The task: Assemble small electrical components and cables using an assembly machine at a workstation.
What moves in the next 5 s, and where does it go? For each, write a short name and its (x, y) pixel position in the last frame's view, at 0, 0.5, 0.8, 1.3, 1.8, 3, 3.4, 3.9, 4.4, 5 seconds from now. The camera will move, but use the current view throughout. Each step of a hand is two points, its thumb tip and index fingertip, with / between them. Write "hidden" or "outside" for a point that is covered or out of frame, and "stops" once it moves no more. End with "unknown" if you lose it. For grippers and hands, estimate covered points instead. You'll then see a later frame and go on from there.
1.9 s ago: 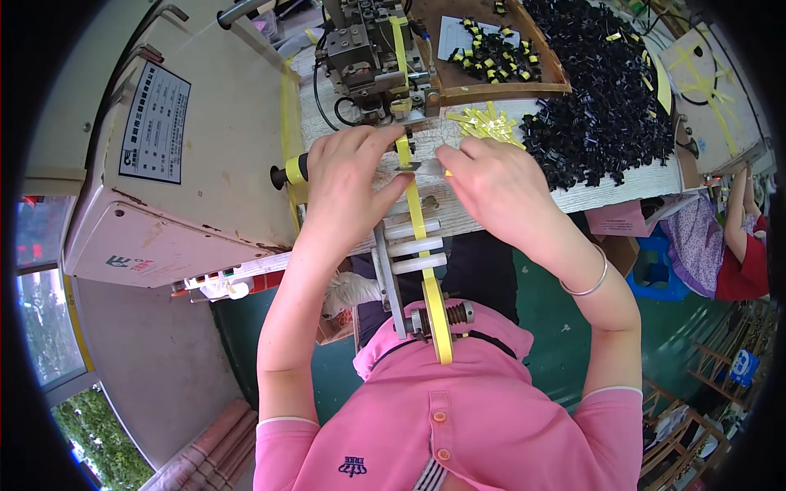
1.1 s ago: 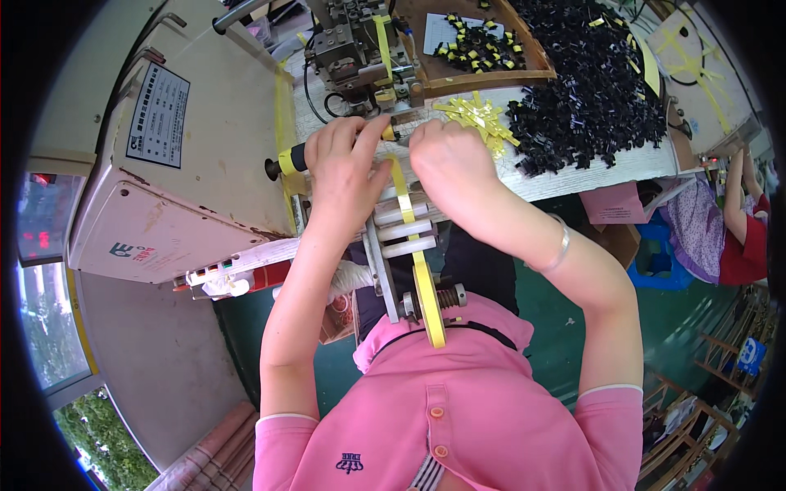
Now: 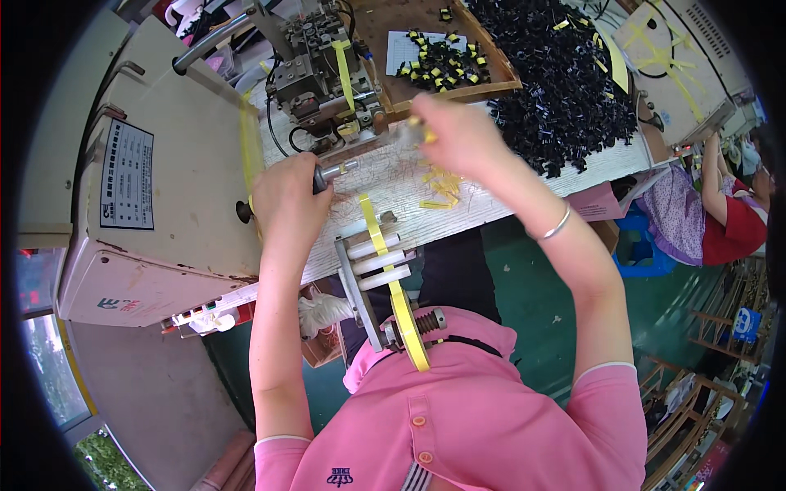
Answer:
yellow-handled utility knife: (420, 133) (474, 121) (482, 96) (418, 135) (406, 146) (389, 53) (385, 51) (388, 144) (409, 157) (391, 135)
black plastic bobbin: hidden hidden hidden (389, 155) (366, 156) stops
left hand: (327, 180)/(314, 168) (326, 182)/(314, 168) (326, 180)/(315, 167) (353, 177)/(344, 153) (361, 169)/(357, 149) (355, 168)/(349, 157) (356, 168)/(349, 157) (355, 170)/(343, 163) (352, 167)/(340, 162) (356, 163)/(346, 155)
right hand: (419, 138)/(417, 117) (476, 129)/(486, 114) (474, 110)/(478, 100) (399, 154)/(401, 147) (375, 158)/(377, 161) (352, 40)/(347, 47) (355, 62)/(355, 72) (362, 138)/(364, 132) (377, 164)/(376, 169) (362, 138)/(363, 134)

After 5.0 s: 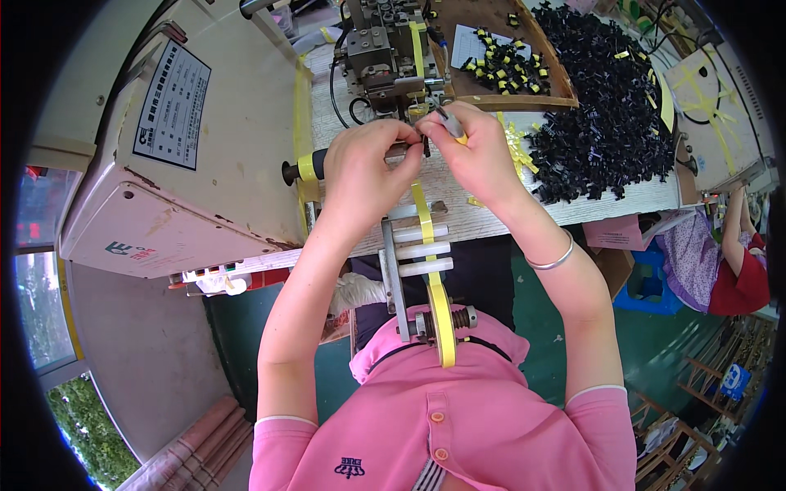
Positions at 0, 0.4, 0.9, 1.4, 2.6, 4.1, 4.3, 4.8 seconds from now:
yellow-handled utility knife: (456, 130) (471, 131) (468, 137) (448, 150) (456, 179) (466, 182) (452, 186) (468, 160)
left hand: (416, 150)/(408, 140) (415, 148)/(408, 145) (413, 147)/(407, 141) (412, 154)/(411, 146) (418, 145)/(408, 142) (422, 192)/(418, 190) (418, 192)/(415, 181) (411, 131)/(408, 134)
right hand: (427, 127)/(427, 123) (440, 134)/(442, 130) (440, 138)/(442, 136) (434, 140)/(443, 135) (439, 146)/(435, 175) (432, 188)/(430, 175) (426, 185)/(426, 172) (446, 162)/(447, 157)

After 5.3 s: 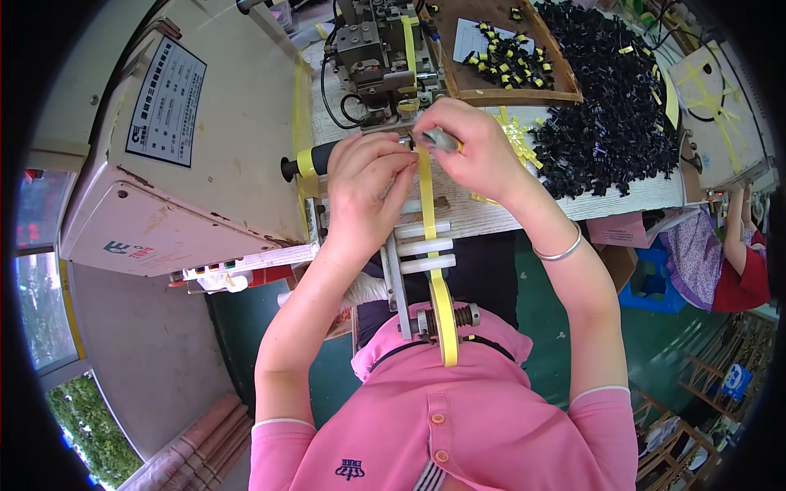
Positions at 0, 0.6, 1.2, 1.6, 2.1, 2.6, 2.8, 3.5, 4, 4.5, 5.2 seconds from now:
yellow-handled utility knife: (445, 140) (441, 120) (445, 137) (457, 136) (475, 125) (472, 133) (473, 132) (461, 142) (464, 150) (456, 186) (452, 188)
left hand: (408, 168)/(409, 160) (409, 169)/(410, 161) (407, 165)/(403, 157) (406, 157)/(401, 149) (414, 148)/(408, 142) (415, 146)/(410, 143) (414, 146)/(410, 141) (412, 157)/(414, 141) (421, 149)/(418, 137) (416, 149)/(412, 143) (417, 147)/(413, 144)
right hand: (431, 149)/(424, 138) (414, 133)/(417, 134) (424, 142)/(418, 130) (420, 134)/(422, 125) (435, 130)/(439, 125) (439, 130)/(442, 133) (439, 131)/(444, 134) (434, 137)/(439, 140) (440, 142)/(445, 142) (441, 170)/(436, 194) (435, 170)/(434, 197)

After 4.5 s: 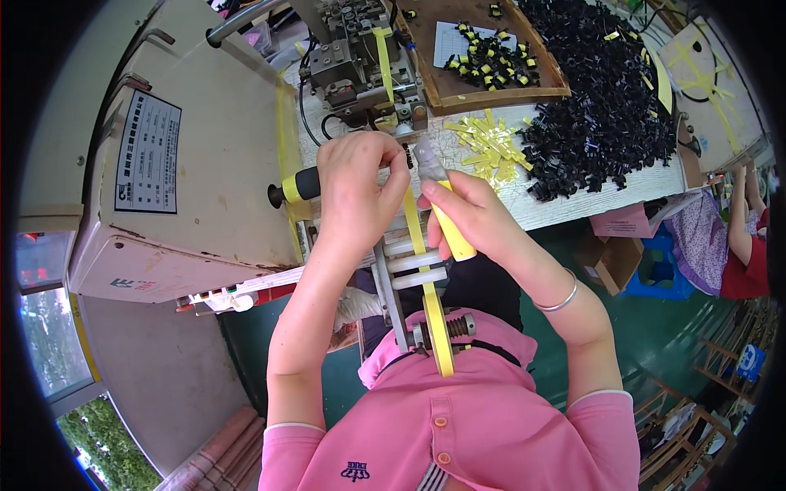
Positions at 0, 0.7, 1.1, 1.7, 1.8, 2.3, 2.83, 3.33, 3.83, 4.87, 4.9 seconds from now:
yellow-handled utility knife: (442, 196) (438, 199) (423, 205) (410, 203) (410, 203) (521, 167) (485, 207) (526, 147) (527, 147) (523, 164) (522, 165)
short yellow tape piece: hidden hidden hidden hidden hidden hidden hidden (485, 137) (481, 140) (470, 147) (470, 151)
left hand: (398, 163)/(392, 158) (399, 161)/(393, 159) (390, 149)/(383, 146) (394, 159)/(392, 152) (393, 160)/(391, 151) (376, 165)/(375, 152) (389, 199)/(391, 188) (490, 148)/(484, 138) (485, 134)/(480, 136) (474, 157)/(467, 150) (475, 159)/(468, 150)
right hand: (425, 183)/(424, 206) (419, 183)/(421, 209) (404, 183)/(409, 211) (398, 176)/(393, 204) (396, 171)/(391, 200) (480, 179)/(483, 176) (481, 211)/(490, 206) (499, 152)/(504, 155) (505, 143)/(504, 131) (492, 164)/(491, 158) (492, 165)/(490, 158)

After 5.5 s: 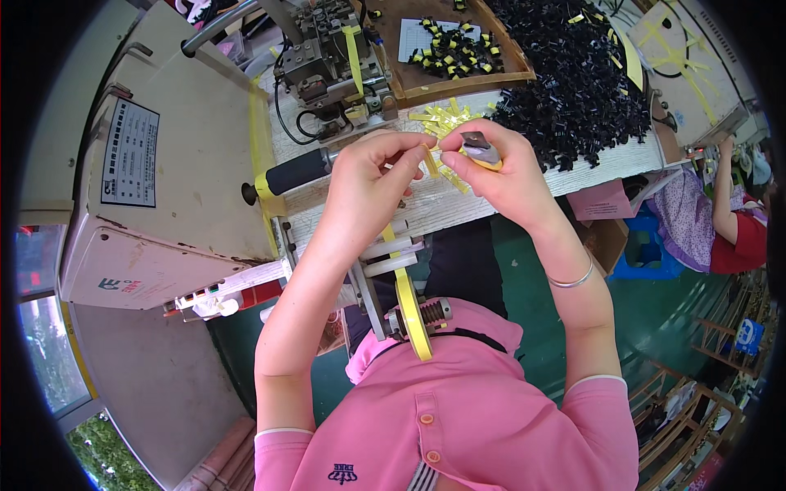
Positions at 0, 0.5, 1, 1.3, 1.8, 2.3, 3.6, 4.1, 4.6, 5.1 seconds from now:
yellow-handled utility knife: (481, 153) (476, 151) (462, 158) (432, 163) (416, 157) (417, 160) (454, 136) (452, 138) (458, 139) (435, 150)
short yellow tape piece: (430, 160) (429, 164) (411, 167) (396, 172) (385, 171) hidden hidden hidden hidden hidden
left hand: (424, 151)/(431, 143) (418, 155)/(430, 143) (386, 143)/(393, 132) (351, 160)/(355, 137) (350, 168)/(360, 135) (350, 167)/(360, 137) (320, 311)/(379, 324) (234, 458)/outside (184, 490)/outside (345, 158)/(346, 125)
right hand: (447, 156)/(449, 151) (441, 157)/(441, 155) (418, 176)/(417, 174) (400, 178)/(401, 177) (382, 170)/(382, 173) (384, 173)/(380, 174) (416, 134)/(411, 143) (414, 138)/(411, 146) (418, 139)/(413, 148) (400, 148)/(401, 144)

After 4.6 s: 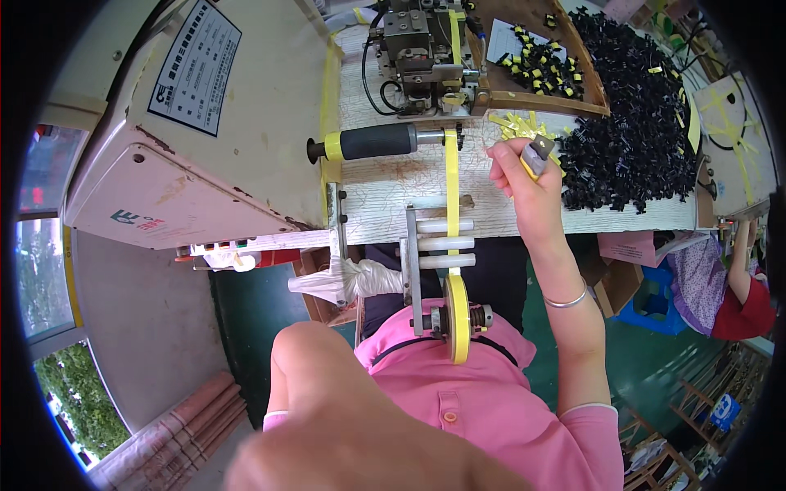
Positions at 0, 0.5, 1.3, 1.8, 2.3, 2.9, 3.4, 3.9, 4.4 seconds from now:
yellow-handled utility knife: (534, 158) (509, 162) (503, 155) (497, 149) (495, 155) (501, 152) (474, 197) (458, 197) (498, 176)
left hand: outside (423, 145)/(434, 113) (446, 140)/(439, 138) (444, 142)/(440, 137) (445, 141)/(437, 136) (444, 149)/(443, 139) (442, 145)/(439, 138) (448, 147)/(443, 141) (404, 143)/(398, 133)
right hand: (497, 147)/(487, 154) (477, 151)/(475, 147) (473, 142)/(472, 138) (470, 141)/(471, 142) (468, 146)/(472, 147) (489, 160)/(493, 153) (464, 180)/(456, 201) (450, 171)/(440, 198) (490, 165)/(475, 174)

